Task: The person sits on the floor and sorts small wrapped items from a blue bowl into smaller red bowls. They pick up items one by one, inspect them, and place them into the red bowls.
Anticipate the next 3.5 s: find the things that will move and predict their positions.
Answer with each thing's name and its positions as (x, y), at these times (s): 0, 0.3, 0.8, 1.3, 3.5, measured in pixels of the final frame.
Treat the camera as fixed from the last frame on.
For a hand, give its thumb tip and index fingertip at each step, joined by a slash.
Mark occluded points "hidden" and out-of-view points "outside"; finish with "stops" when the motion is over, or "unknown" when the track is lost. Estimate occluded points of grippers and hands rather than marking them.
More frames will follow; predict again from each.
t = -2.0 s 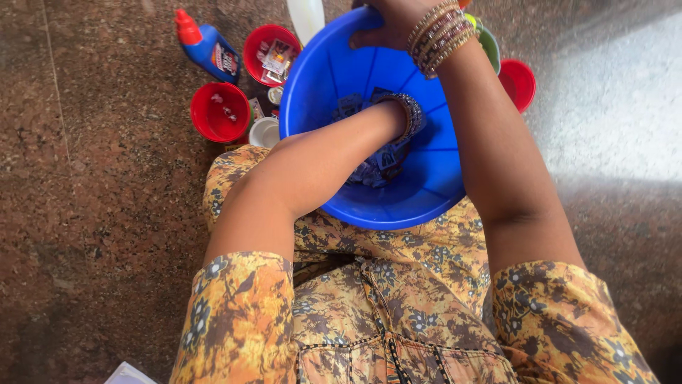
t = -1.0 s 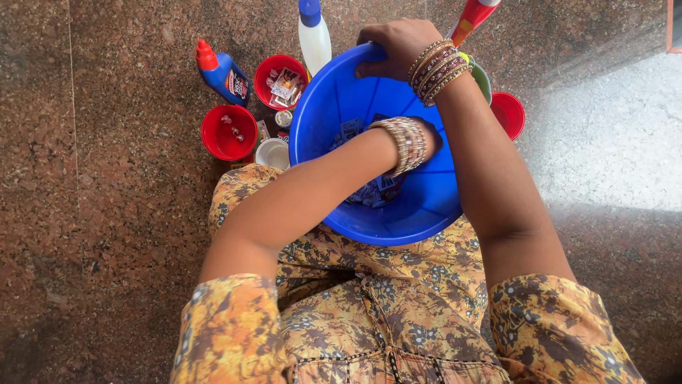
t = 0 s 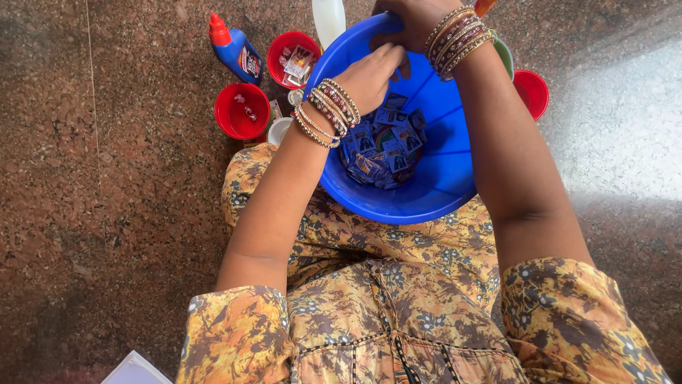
left hand: (389, 74)/(399, 63) (400, 75)/(404, 80) (411, 71)/(394, 78) (396, 61)/(394, 58) (391, 76)/(397, 80)

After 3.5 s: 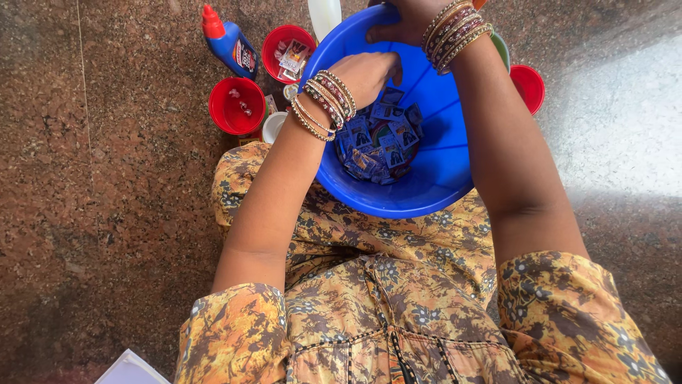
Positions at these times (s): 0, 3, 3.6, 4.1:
left hand: (387, 72)/(392, 76) (381, 82)/(379, 87) (378, 73)/(375, 76) (379, 73)/(378, 75)

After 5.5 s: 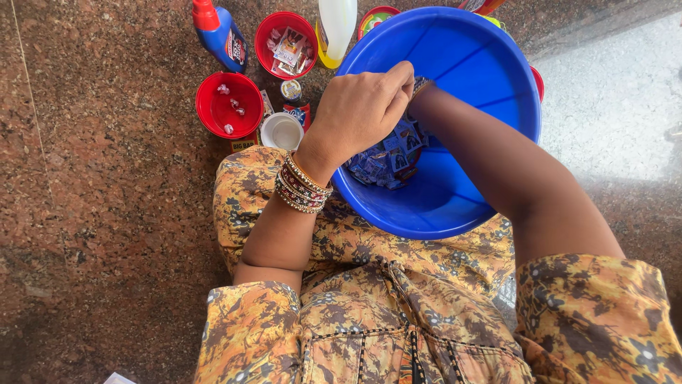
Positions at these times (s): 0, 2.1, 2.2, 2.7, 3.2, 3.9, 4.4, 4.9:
left hand: (406, 85)/(403, 86) (415, 104)/(397, 92) (414, 104)/(402, 92) (415, 104)/(395, 97) (415, 98)/(394, 94) (416, 96)/(396, 93) (418, 95)/(400, 92) (424, 97)/(410, 84)
right hand: (372, 86)/(367, 83) outside (358, 3)/outside (360, 32)/(347, 17) (410, 59)/(406, 63) (365, 102)/(360, 102) (375, 100)/(375, 96) (412, 81)/(411, 74)

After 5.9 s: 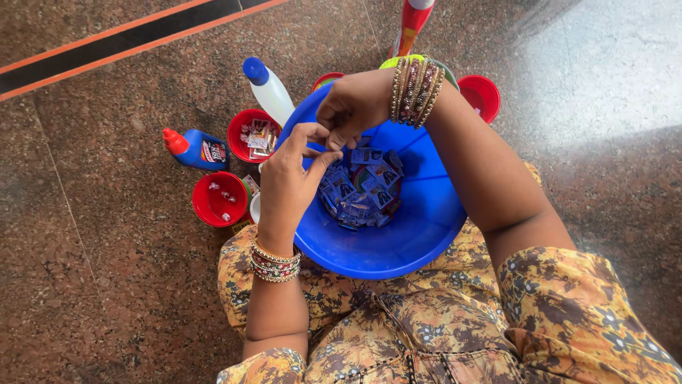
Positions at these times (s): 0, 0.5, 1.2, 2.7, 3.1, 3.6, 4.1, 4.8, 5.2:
blue plastic bucket: (371, 177) (374, 177) (370, 179) (358, 177) (342, 191) (344, 196) (339, 191) (348, 188) (347, 189)
left hand: (339, 151)/(322, 131) (334, 147)/(324, 142) (333, 145)/(320, 153) (223, 144)/(234, 140) (215, 137)/(221, 136) (204, 141)/(204, 132) (331, 197)/(328, 178) (335, 181)/(334, 171) (344, 185)/(338, 175)
right hand: (334, 148)/(337, 144) (332, 152)/(344, 143) (350, 150)/(364, 139) (395, 116)/(385, 110) (393, 144)/(382, 139) (394, 145)/(384, 139) (372, 167)/(349, 150) (381, 172)/(365, 156) (381, 172)/(364, 158)

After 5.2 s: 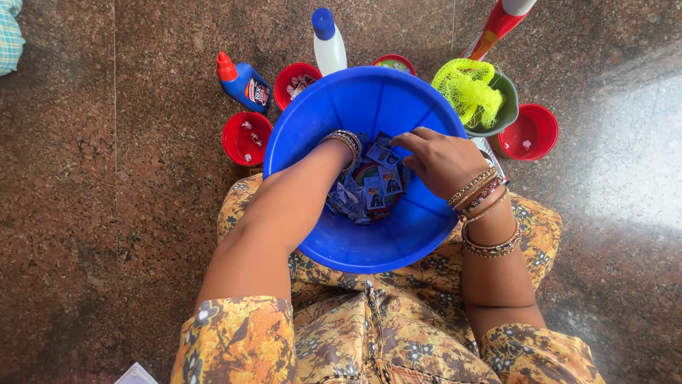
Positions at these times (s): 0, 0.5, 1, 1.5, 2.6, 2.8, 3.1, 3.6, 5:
left hand: (366, 163)/(364, 151) (378, 155)/(373, 156) (369, 162)/(369, 151) (358, 150)/(364, 138) (366, 123)/(370, 126) (369, 133)/(368, 139) (367, 127)/(369, 134) (361, 134)/(368, 125) (371, 132)/(379, 136)

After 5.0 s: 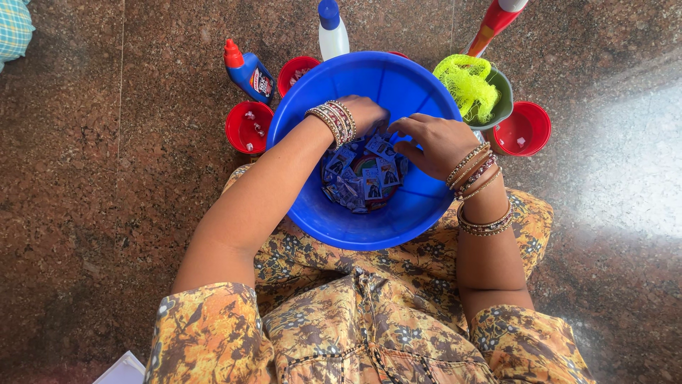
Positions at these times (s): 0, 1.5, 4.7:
left hand: (372, 125)/(380, 130) (374, 145)/(375, 145) unknown

